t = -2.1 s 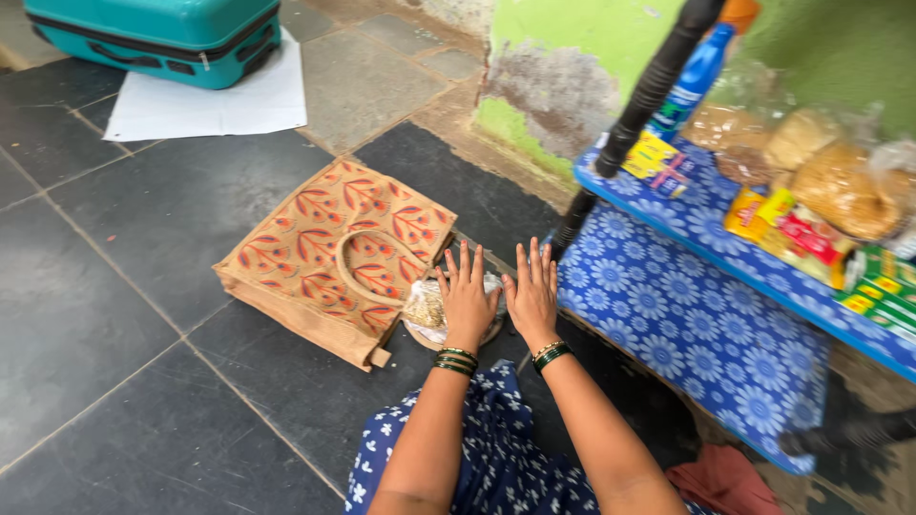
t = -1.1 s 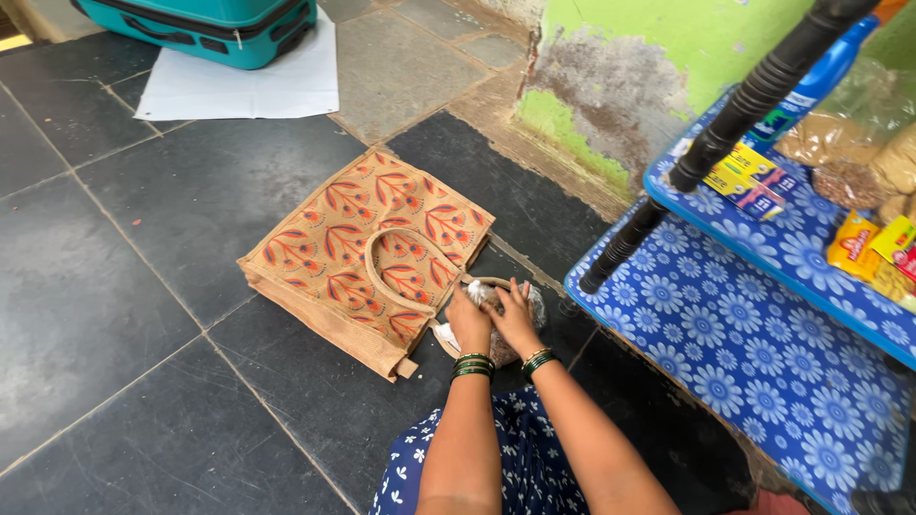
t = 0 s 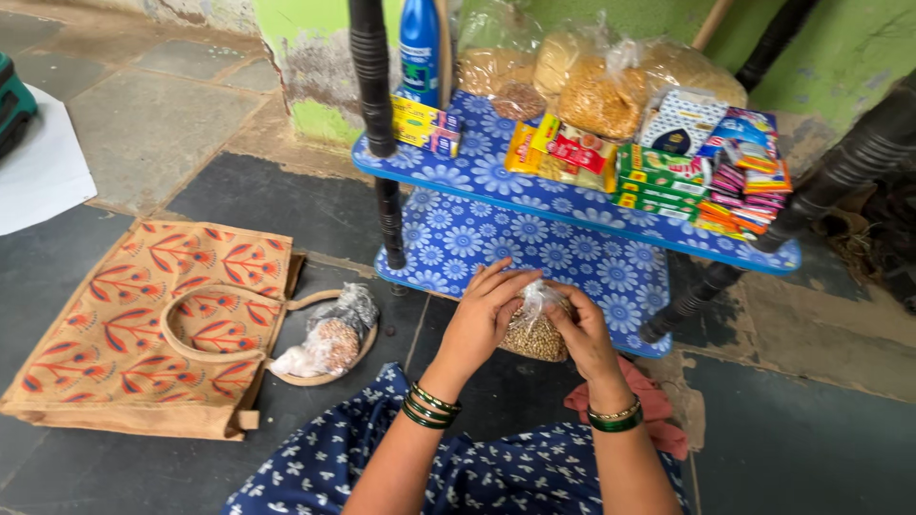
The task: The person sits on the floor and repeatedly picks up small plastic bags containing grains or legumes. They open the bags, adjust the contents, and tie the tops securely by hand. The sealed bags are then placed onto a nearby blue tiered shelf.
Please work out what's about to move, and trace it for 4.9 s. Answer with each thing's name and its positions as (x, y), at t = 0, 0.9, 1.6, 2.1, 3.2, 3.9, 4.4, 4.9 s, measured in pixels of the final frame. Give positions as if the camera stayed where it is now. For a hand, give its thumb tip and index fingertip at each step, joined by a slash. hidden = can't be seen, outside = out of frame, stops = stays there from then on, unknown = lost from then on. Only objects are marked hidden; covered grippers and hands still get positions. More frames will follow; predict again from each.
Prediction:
small clear plastic bag of tan grains: (534, 328) (614, 335) (601, 346) (583, 351) (585, 342) (576, 335) (554, 344) (554, 342)
left hand: (522, 300)/(538, 271) (606, 310)/(608, 292) (591, 312)/(593, 304) (573, 316)/(581, 312) (581, 319)/(569, 302) (564, 309)/(553, 302) (528, 306)/(529, 300) (542, 317)/(539, 307)
right hand: (547, 305)/(541, 289) (611, 312)/(616, 302) (601, 309)/(604, 309) (598, 311)/(598, 312) (587, 314)/(587, 299) (589, 302)/(588, 296) (551, 319)/(551, 310) (570, 308)/(574, 304)

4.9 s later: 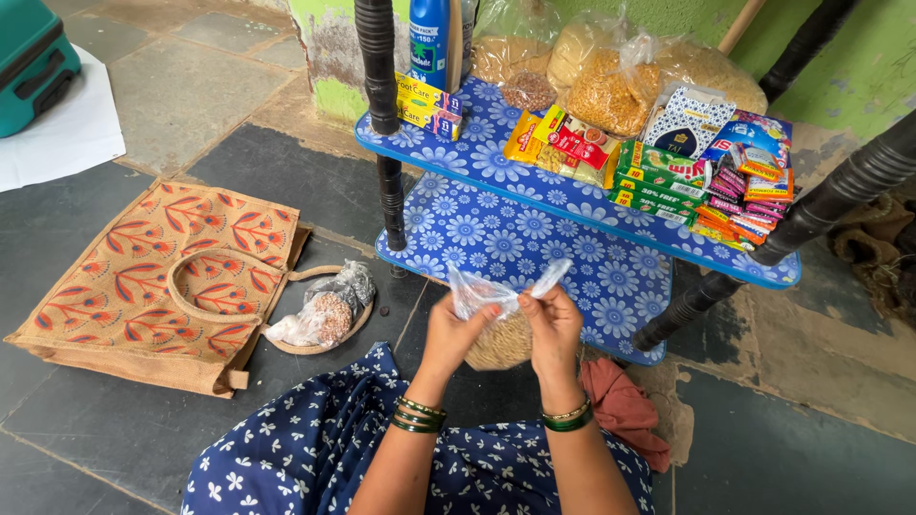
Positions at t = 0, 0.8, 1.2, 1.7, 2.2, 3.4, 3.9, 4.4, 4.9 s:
small clear plastic bag of tan grains: (499, 332) (494, 332) (502, 331) (523, 340) (504, 328) (508, 326) (510, 321) (507, 327) (513, 341)
left hand: (493, 306)/(492, 296) (480, 294)/(488, 288) (465, 292)/(469, 288) (498, 325)/(498, 306) (473, 289)/(481, 283) (471, 294)/(489, 308) (466, 293)/(491, 300) (449, 292)/(479, 310) (539, 342)/(516, 305)
right hand: (524, 298)/(528, 293) (510, 321)/(529, 286) (548, 299)/(547, 289) (554, 297)/(553, 288) (557, 293)/(566, 263) (562, 287)/(542, 281) (545, 292)/(533, 293) (560, 283)/(538, 293) (530, 295)/(514, 294)

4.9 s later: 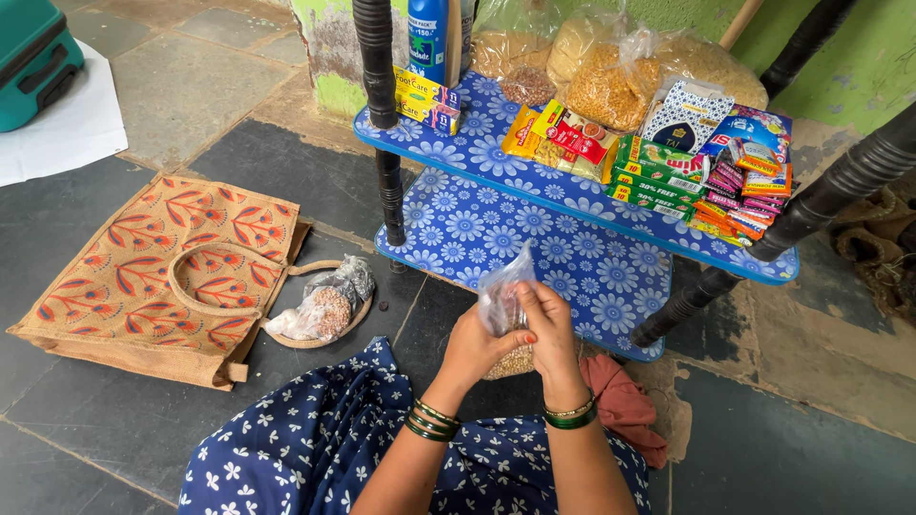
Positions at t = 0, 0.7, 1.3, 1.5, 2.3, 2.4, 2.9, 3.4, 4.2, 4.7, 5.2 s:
small clear plastic bag of tan grains: (508, 336) (489, 331) (527, 332) (526, 336) (474, 314) (463, 319) (478, 342) (492, 367) (508, 348) (511, 352) (488, 350)
left hand: (533, 337)/(511, 300) (473, 293)/(469, 292) (492, 354)/(486, 312) (482, 348)/(475, 344) (433, 285)/(453, 285) (426, 282)/(452, 282) (477, 300)/(493, 296) (512, 327)/(515, 333) (502, 309)/(505, 289) (500, 310)/(504, 304) (479, 309)/(496, 307)
right hand: (525, 290)/(509, 290) (539, 290)/(541, 280) (546, 289)/(540, 284) (550, 291)/(541, 284) (508, 314)/(496, 298) (493, 328)/(489, 303) (501, 322)/(496, 316) (505, 310)/(497, 309) (515, 299)/(515, 297) (518, 295)/(516, 274) (493, 317)/(489, 290)

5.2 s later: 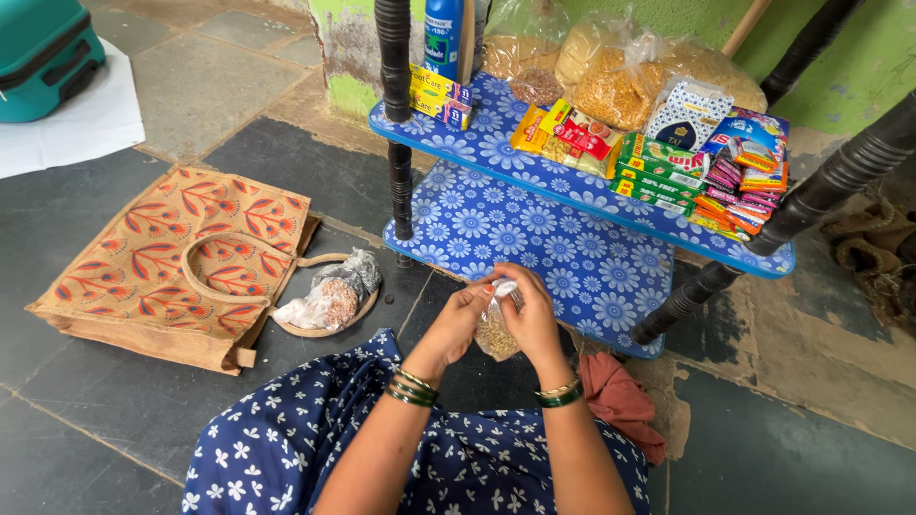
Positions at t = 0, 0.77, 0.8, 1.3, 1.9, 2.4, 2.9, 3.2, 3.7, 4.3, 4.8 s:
small clear plastic bag of tan grains: (497, 329) (486, 321) (486, 321) (491, 303) (494, 300) (504, 305) (502, 308) (502, 316) (497, 326) (476, 297) (496, 331)
left hand: (490, 290)/(506, 289) (469, 286)/(483, 288) (466, 285)/(481, 285) (460, 283)/(466, 270) (463, 288)/(468, 278) (485, 309)/(481, 287) (481, 311)/(474, 304) (480, 297)/(469, 288) (501, 315)/(495, 335) (470, 263)/(479, 275) (490, 290)/(501, 296)
right hand: (503, 296)/(500, 270) (504, 293)/(495, 281) (507, 293)/(497, 282) (522, 281)/(517, 274) (525, 276)/(521, 271) (514, 281)/(507, 281) (512, 283)/(510, 282) (509, 286)/(508, 287) (506, 288)/(506, 291) (491, 301)/(493, 306) (496, 294)/(491, 285)

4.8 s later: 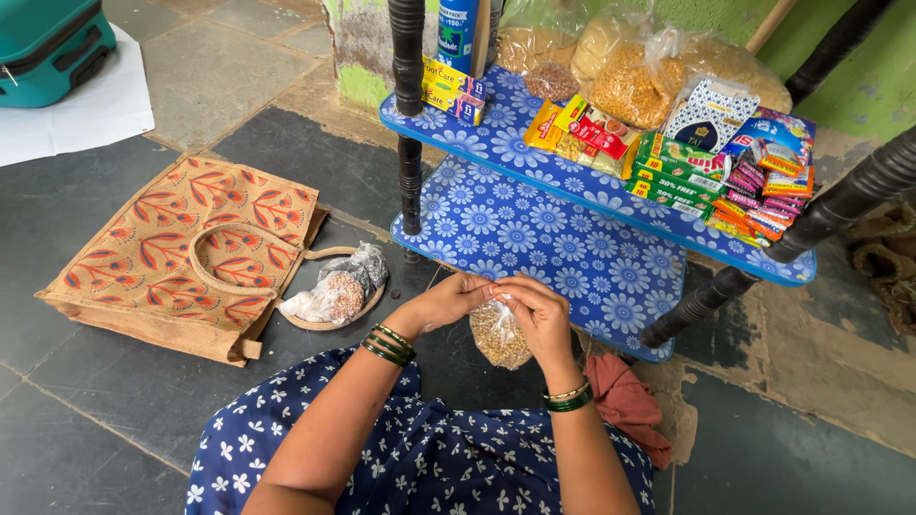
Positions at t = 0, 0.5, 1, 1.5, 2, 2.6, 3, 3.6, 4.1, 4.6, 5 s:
small clear plastic bag of tan grains: (501, 333) (495, 326) (500, 319) (496, 332) (491, 309) (486, 272) (501, 314) (498, 315) (487, 284) (490, 250) (480, 207)
left hand: (496, 292)/(507, 297) (497, 299)/(497, 293) (498, 298)/(506, 278) (496, 302)/(505, 284) (484, 282)/(491, 281) (492, 292)/(502, 283) (506, 297)/(504, 296) (511, 323)/(474, 259) (482, 290)/(470, 248) (470, 273)/(456, 219) (458, 225)/(443, 184)
right hand: (502, 297)/(497, 287) (514, 286)/(509, 283) (523, 283)/(514, 276) (515, 294)/(504, 294) (492, 303)/(500, 263) (492, 287)/(494, 267) (517, 279)/(511, 270) (522, 283)/(512, 277) (510, 295)/(518, 262) (522, 259)/(522, 236) (495, 241)/(513, 201)

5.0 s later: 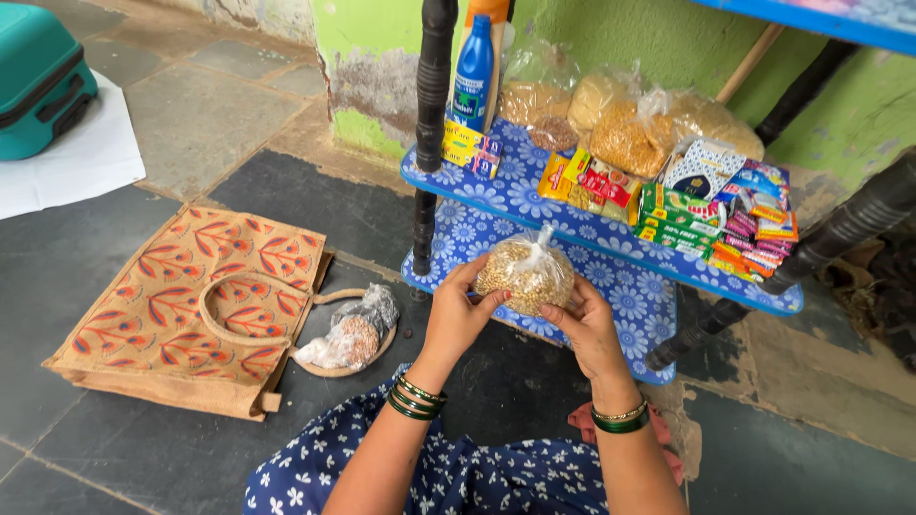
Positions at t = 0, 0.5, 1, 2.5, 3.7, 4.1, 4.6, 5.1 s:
small clear plastic bag of tan grains: (525, 276) (541, 229) (555, 171) (523, 104) (527, 119) stops
left hand: (508, 295)/(489, 255) (513, 242)/(509, 204) (520, 182)/(520, 153) (523, 138)/(522, 112) (517, 150)/(498, 113) (516, 151)/(495, 114) (516, 156)/(491, 120) (495, 193)/(460, 154)
right hand: (541, 307)/(552, 267) (550, 261)/(560, 234) (564, 196)/(573, 183) (535, 118)/(529, 81) (536, 155)/(555, 136) (532, 154)/(553, 140) (531, 157)/(555, 145) (522, 175)/(562, 150)

